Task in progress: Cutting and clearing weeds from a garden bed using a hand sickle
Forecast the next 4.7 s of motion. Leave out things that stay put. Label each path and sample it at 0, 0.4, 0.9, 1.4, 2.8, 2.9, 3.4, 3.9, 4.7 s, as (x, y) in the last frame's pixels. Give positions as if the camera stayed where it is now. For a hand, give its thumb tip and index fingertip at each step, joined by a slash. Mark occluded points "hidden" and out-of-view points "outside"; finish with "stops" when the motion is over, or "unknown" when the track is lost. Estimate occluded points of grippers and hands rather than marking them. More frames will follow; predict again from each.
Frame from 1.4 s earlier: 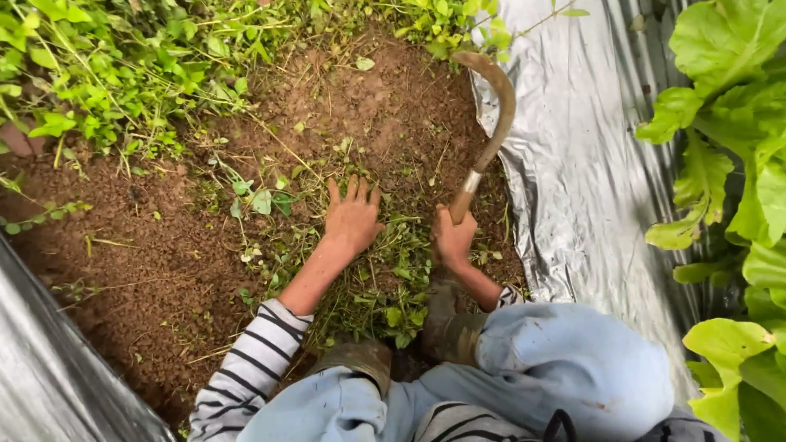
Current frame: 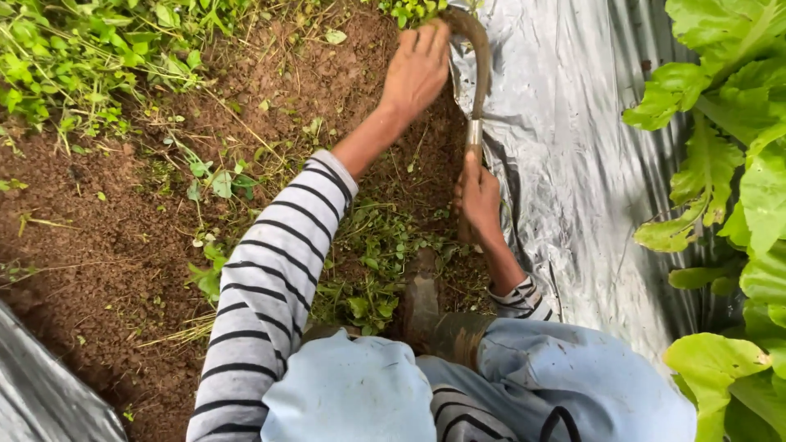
curved hand sickle with wooden handle: (476, 117) (481, 114) (497, 134) (525, 134) (471, 47) (472, 51) (476, 78) (475, 90) (464, 100)
left hand: (432, 56)/(437, 35) (400, 48)/(405, 50) (359, 103)/(381, 90) (409, 54)/(443, 38) (386, 12)/outside (387, 11)/(387, 11) (397, 37)/(390, 22) (391, 45)/(399, 17) (369, 50)/(379, 30)
right hand: (472, 157)/(460, 181) (477, 157)/(464, 176) (485, 183)/(473, 204) (502, 185)/(478, 205) (463, 92)/(447, 113) (463, 106)/(448, 125) (468, 123)/(456, 146) (468, 134)/(456, 158) (456, 144)/(445, 167)

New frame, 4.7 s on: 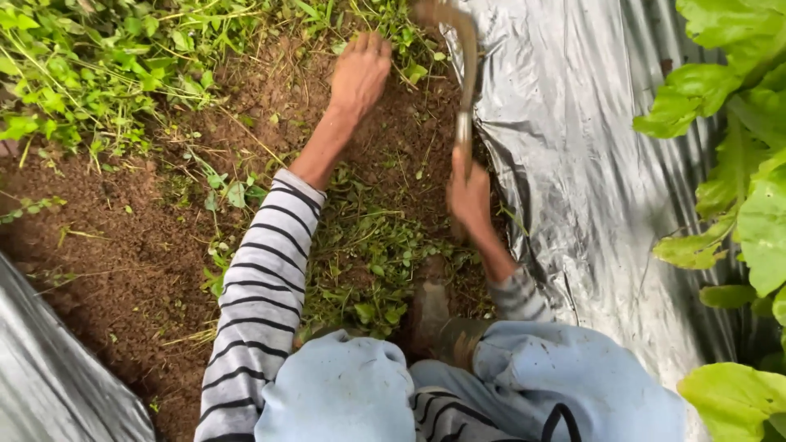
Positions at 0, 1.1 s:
curved hand sickle with wooden handle: (465, 108) (460, 129)
left hand: (373, 59)/(382, 39) (345, 106)/(361, 74)
right hand: (458, 153)/(447, 176) (451, 173)/(441, 194)

